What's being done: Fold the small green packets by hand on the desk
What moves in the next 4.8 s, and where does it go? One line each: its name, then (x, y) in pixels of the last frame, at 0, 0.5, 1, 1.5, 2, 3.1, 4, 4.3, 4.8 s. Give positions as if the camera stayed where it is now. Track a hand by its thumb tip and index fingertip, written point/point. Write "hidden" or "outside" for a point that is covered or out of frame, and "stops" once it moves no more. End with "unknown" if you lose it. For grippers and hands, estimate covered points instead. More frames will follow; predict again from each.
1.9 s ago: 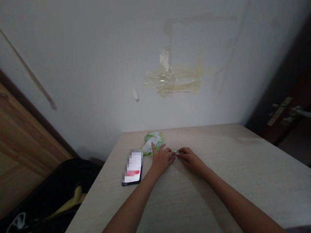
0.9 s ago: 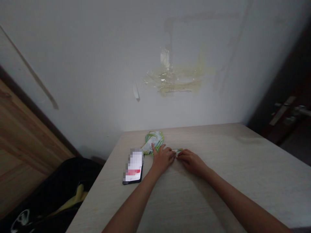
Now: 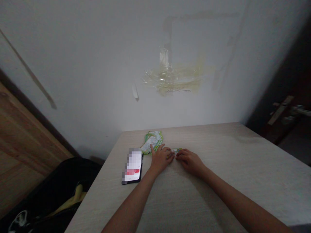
right hand: (181, 160)/(175, 160) (182, 160)/(175, 160) (184, 159)/(176, 158) (183, 157)/(177, 157) (186, 156)/(180, 153) (183, 152)/(182, 152) (182, 154)/(183, 150) (181, 156)/(183, 150) (180, 158)/(183, 151)

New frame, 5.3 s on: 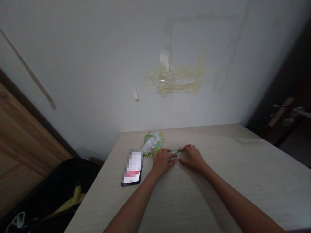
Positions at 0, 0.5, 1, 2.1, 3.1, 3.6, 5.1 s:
right hand: (181, 159)/(182, 151) (182, 157)/(181, 157) (184, 152)/(183, 152) (182, 154)/(183, 154) (180, 160)/(182, 154) (182, 158)/(181, 159) (182, 153)/(182, 153)

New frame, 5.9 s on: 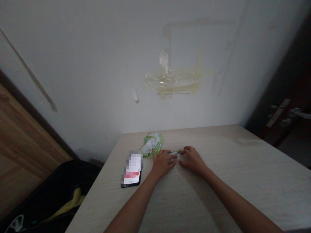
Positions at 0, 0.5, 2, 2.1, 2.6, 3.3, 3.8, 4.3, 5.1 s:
right hand: (180, 161)/(182, 153) (181, 159)/(179, 158) (178, 163)/(178, 161) (178, 163)/(178, 162) (179, 162)/(179, 162) (181, 162)/(179, 160) (179, 160)/(176, 159) stops

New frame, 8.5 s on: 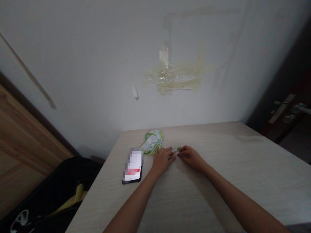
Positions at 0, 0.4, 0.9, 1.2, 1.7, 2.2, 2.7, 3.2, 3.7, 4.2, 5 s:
left hand: (175, 156)/(175, 155) (175, 155)/(176, 153) (175, 155)/(176, 154) (175, 156)/(176, 154) (176, 155)/(174, 152) (172, 154)/(174, 153) (167, 154)/(173, 152) (165, 154)/(172, 152) (169, 153)/(170, 153) (171, 155)/(170, 153) (178, 158)/(170, 152)

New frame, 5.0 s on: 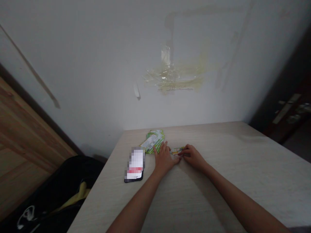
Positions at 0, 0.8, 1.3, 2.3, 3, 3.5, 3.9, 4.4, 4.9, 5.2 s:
left hand: (179, 157)/(172, 151) (175, 155)/(172, 151) (175, 155)/(172, 151) (175, 154)/(176, 151) (174, 155)/(175, 151) (177, 157)/(176, 150) (177, 157)/(177, 153) stops
right hand: (184, 156)/(179, 155) (185, 151)/(184, 150) (183, 157)/(182, 149) (184, 156)/(179, 156) (185, 155)/(177, 151) (186, 157)/(178, 153) (185, 158)/(177, 156) stops

